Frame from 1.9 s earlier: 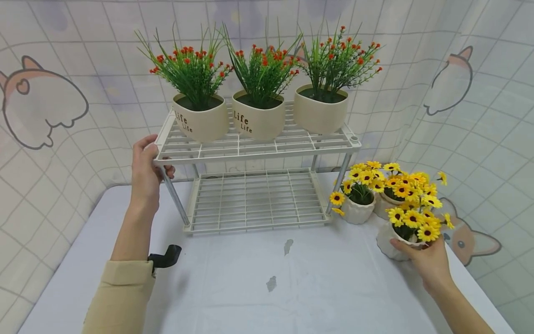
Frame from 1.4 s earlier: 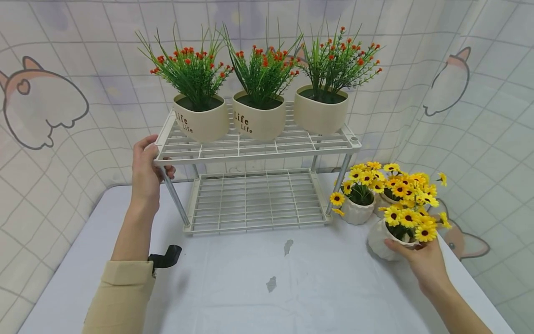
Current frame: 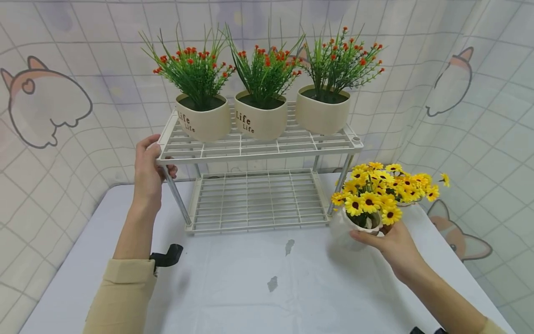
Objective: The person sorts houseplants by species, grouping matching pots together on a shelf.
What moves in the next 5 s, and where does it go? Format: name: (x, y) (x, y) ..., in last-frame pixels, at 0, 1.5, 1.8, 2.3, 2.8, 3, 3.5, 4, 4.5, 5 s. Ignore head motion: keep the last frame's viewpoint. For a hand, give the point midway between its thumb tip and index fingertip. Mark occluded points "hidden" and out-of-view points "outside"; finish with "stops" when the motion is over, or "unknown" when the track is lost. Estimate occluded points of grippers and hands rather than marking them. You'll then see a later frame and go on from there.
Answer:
white pot of yellow flowers: (360, 220) (306, 211) (291, 211) (276, 209) (265, 205) (257, 206) (243, 205) (236, 203) (227, 202) (214, 199)
right hand: (355, 211) (306, 207) (294, 207) (280, 207) (268, 204) (262, 205) (251, 205) (245, 204) (235, 202) (221, 200)

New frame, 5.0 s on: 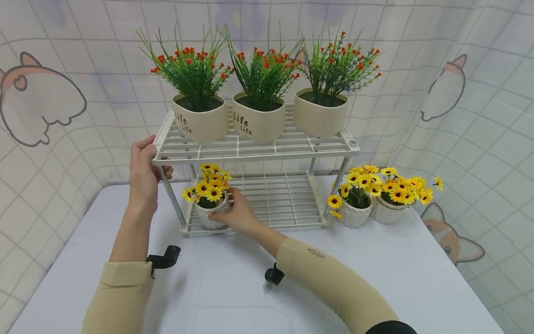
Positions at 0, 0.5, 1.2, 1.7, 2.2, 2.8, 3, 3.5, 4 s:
right hand: (217, 201) (213, 200) (243, 235) (278, 249) (315, 233) (346, 218) (354, 216) (357, 208) (355, 202)

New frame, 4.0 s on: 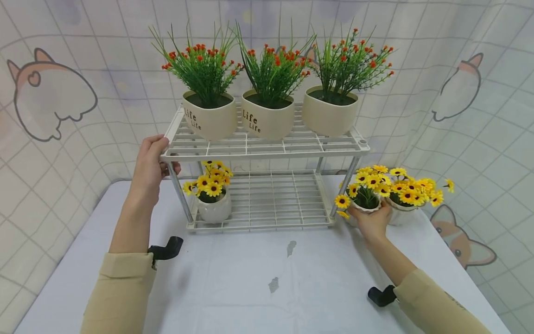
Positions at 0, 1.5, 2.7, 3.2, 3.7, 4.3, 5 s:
white pot of yellow flowers: (365, 199) (365, 202) (349, 220) (329, 223) (311, 218) (299, 215) (284, 211)
right hand: (362, 202) (362, 202) (348, 221) (327, 222) (311, 218) (299, 216) (286, 212)

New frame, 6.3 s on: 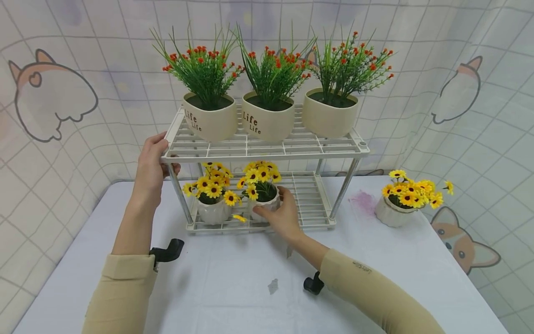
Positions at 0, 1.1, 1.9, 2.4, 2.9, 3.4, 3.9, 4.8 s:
white pot of yellow flowers: (400, 201) (400, 201) (400, 201) (400, 201) (400, 201) (402, 201) (401, 203) (392, 212)
right hand: (265, 196) (297, 219) (352, 206) (381, 205) (398, 208) (395, 200) (395, 199) (382, 204)

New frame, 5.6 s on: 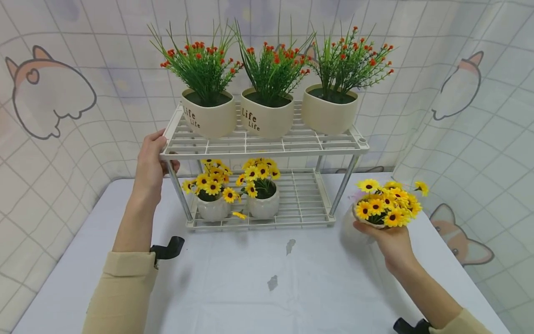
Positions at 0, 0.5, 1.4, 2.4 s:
white pot of yellow flowers: (376, 213) (349, 211) (316, 209) (310, 191)
right hand: (358, 210) (332, 211) (304, 207) (298, 191)

